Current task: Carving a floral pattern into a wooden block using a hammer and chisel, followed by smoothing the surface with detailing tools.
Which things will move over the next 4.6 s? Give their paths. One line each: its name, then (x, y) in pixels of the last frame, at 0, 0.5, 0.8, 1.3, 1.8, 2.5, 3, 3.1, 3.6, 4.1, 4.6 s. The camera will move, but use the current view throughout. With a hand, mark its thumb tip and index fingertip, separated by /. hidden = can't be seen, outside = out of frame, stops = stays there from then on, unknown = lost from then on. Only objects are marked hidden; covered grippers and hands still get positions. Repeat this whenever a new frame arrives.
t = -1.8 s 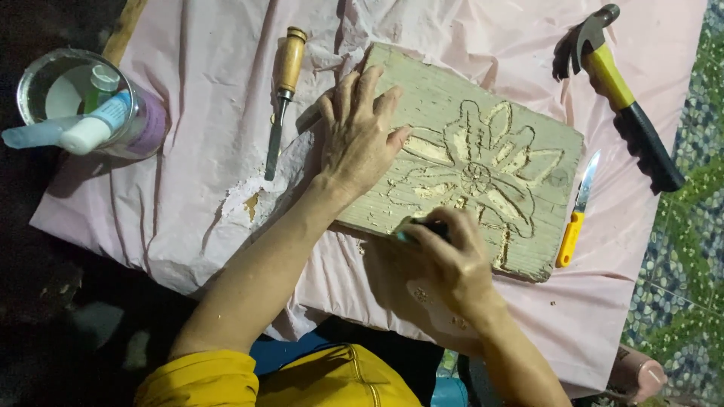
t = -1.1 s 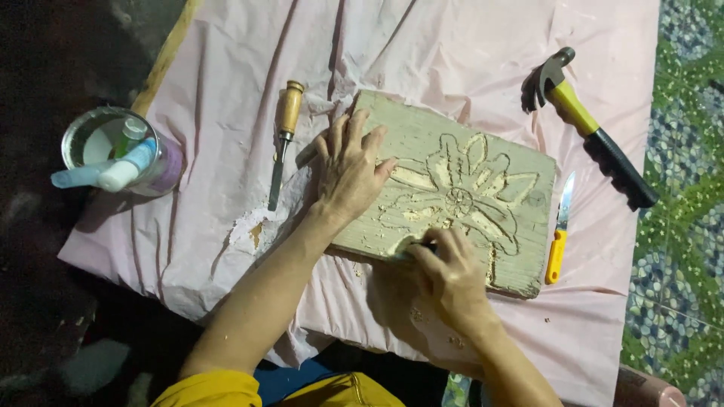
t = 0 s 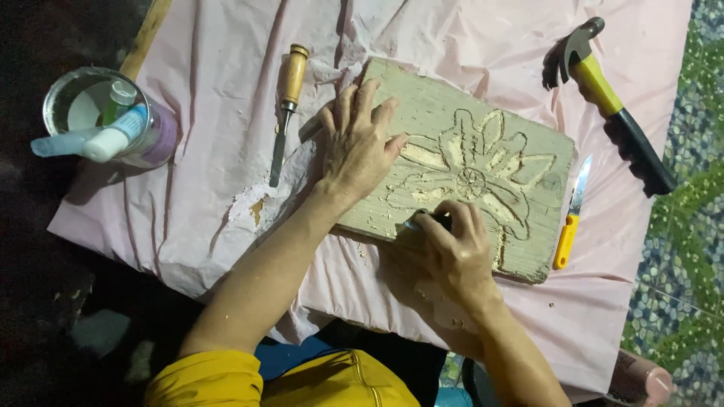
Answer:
folded blue-gray sandpaper: (430, 223) (436, 215) (423, 235) (436, 228) (460, 212) (415, 233) (420, 231) (419, 234) (443, 223) (419, 235) (441, 220)
right hand: (427, 227)/(421, 222) (428, 223)/(430, 213) (410, 249)/(413, 231) (425, 229)/(428, 227) (450, 213)/(451, 210) (404, 235)/(401, 225) (410, 240)/(414, 225) (413, 244)/(410, 231) (440, 222)/(430, 220) (409, 244)/(406, 230) (436, 225)/(433, 214)

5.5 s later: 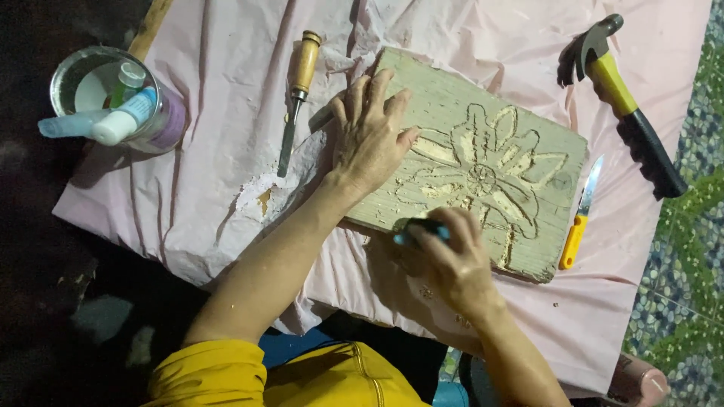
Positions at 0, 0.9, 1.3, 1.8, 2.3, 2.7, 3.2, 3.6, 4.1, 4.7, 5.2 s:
folded blue-gray sandpaper: (422, 232) (441, 224) (460, 215) (459, 216) (433, 222) (420, 230) (417, 231) (423, 224) (445, 225) (456, 217) (422, 230)
right hand: (399, 249)/(412, 231) (435, 228)/(433, 223) (452, 225)/(442, 214) (458, 217)/(451, 212) (425, 222)/(426, 211) (407, 236)/(411, 224) (412, 234)/(412, 225) (427, 228)/(418, 220) (434, 223)/(439, 214) (451, 220)/(448, 214) (415, 234)/(414, 221)

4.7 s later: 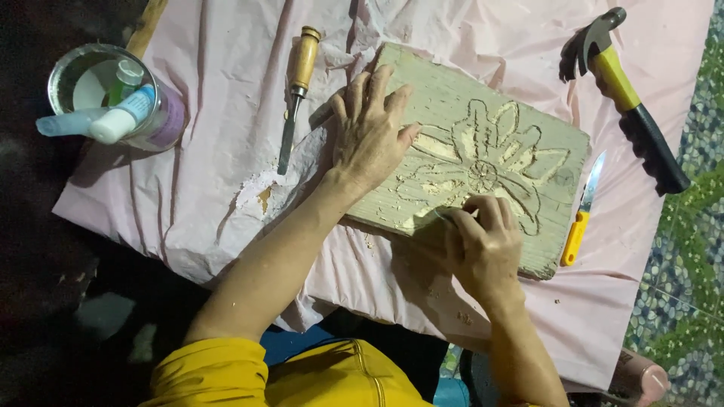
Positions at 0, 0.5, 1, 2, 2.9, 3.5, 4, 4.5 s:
folded blue-gray sandpaper: (457, 214) (423, 227) (436, 215) (443, 220) (440, 215) (453, 209) (439, 222) (436, 217)
right hand: (451, 217)/(449, 211) (416, 231)/(414, 218) (430, 218)/(430, 208) (435, 223)/(437, 216) (433, 220)/(433, 207) (445, 211)/(445, 201) (428, 226)/(431, 219) (433, 222)/(430, 209)

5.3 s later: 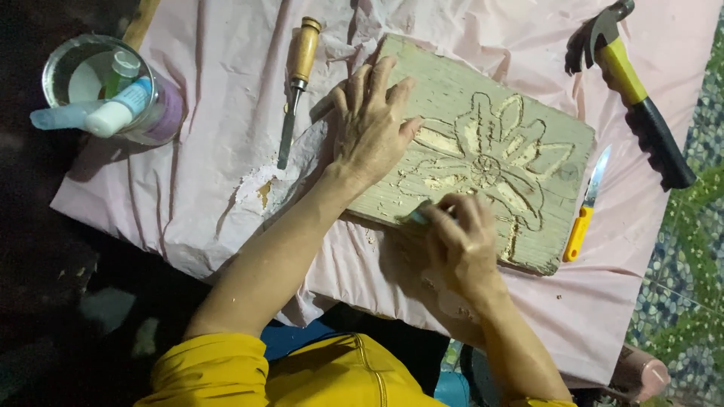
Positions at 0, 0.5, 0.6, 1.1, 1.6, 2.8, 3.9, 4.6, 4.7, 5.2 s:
folded blue-gray sandpaper: (432, 214) (434, 223) (446, 215) (426, 228) (453, 215) (437, 217) (454, 212) (441, 217) (428, 219) (449, 212)
right hand: (433, 219)/(427, 208) (420, 225)/(428, 216) (441, 222)/(437, 215) (421, 229)/(419, 220) (437, 217)/(446, 206) (429, 220)/(431, 206) (450, 218)/(447, 206) (423, 223)/(432, 208) (422, 224)/(417, 210) (440, 214)/(444, 204)

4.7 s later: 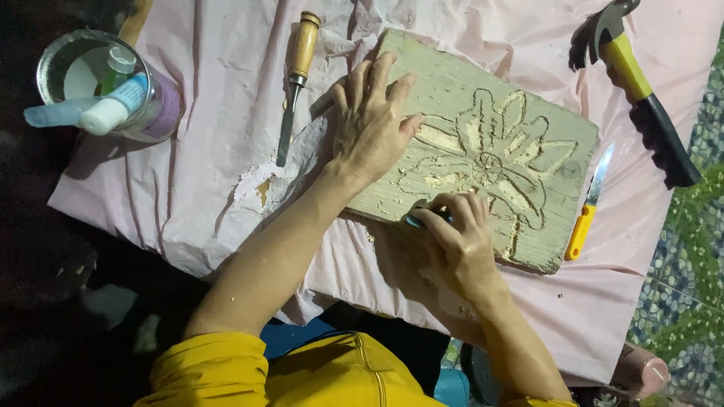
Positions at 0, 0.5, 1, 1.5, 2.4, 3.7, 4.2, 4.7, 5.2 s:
carved wooden block: (471, 153) (471, 153) (471, 153) (471, 153) (471, 153) (470, 181) (458, 179) stops
folded blue-gray sandpaper: (429, 217) (450, 210) (461, 208) (548, 194) (604, 197) (607, 203) (504, 220) (491, 203) (486, 206)
left hand: (422, 120)/(412, 77) (420, 118)/(412, 77) (421, 119)/(411, 78) (413, 127)/(411, 103) (442, 246)/(453, 201) (390, 150)/(373, 125) (426, 165)/(423, 133) (432, 159)/(434, 128) (431, 157)/(431, 129)
right hand: (423, 223)/(418, 208) (441, 212)/(446, 202) (459, 210)/(455, 201) (544, 200)/(541, 191) (588, 200)/(598, 186) (601, 210)/(598, 219) (499, 235)/(492, 224) (489, 207)/(488, 202) (465, 212)/(469, 209)

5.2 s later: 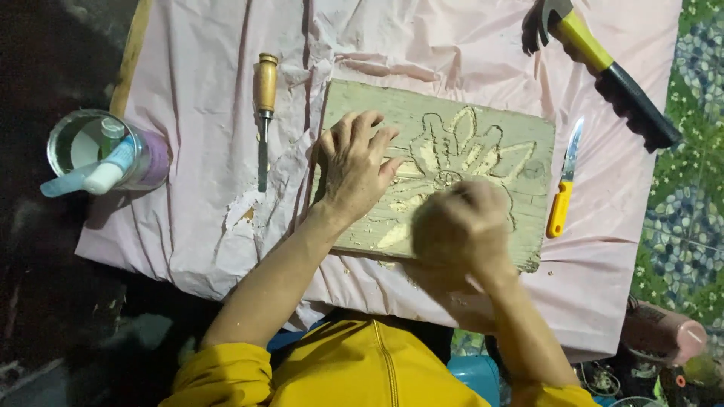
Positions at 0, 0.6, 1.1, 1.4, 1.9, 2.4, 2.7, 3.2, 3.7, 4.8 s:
folded blue-gray sandpaper: (455, 198) (429, 224) (471, 206) (443, 225) (432, 241) (449, 239) (444, 247) (434, 263) (424, 235) (521, 250)
left hand: (399, 160)/(393, 134) (399, 160)/(393, 135) (398, 160)/(392, 135) (399, 159)/(393, 136) (398, 158)/(392, 135) (398, 158)/(392, 136) (397, 158)/(392, 136) (398, 158)/(392, 136) (398, 158)/(392, 136) (397, 266)/(403, 239)
right hand: (437, 206)/(439, 203) (425, 233)/(424, 225) (476, 214)/(468, 201) (437, 233)/(434, 228) (438, 243)/(426, 242) (452, 240)/(442, 235) (447, 246)/(441, 247) (426, 268)/(427, 269) (422, 238)/(420, 231) (517, 249)/(518, 238)

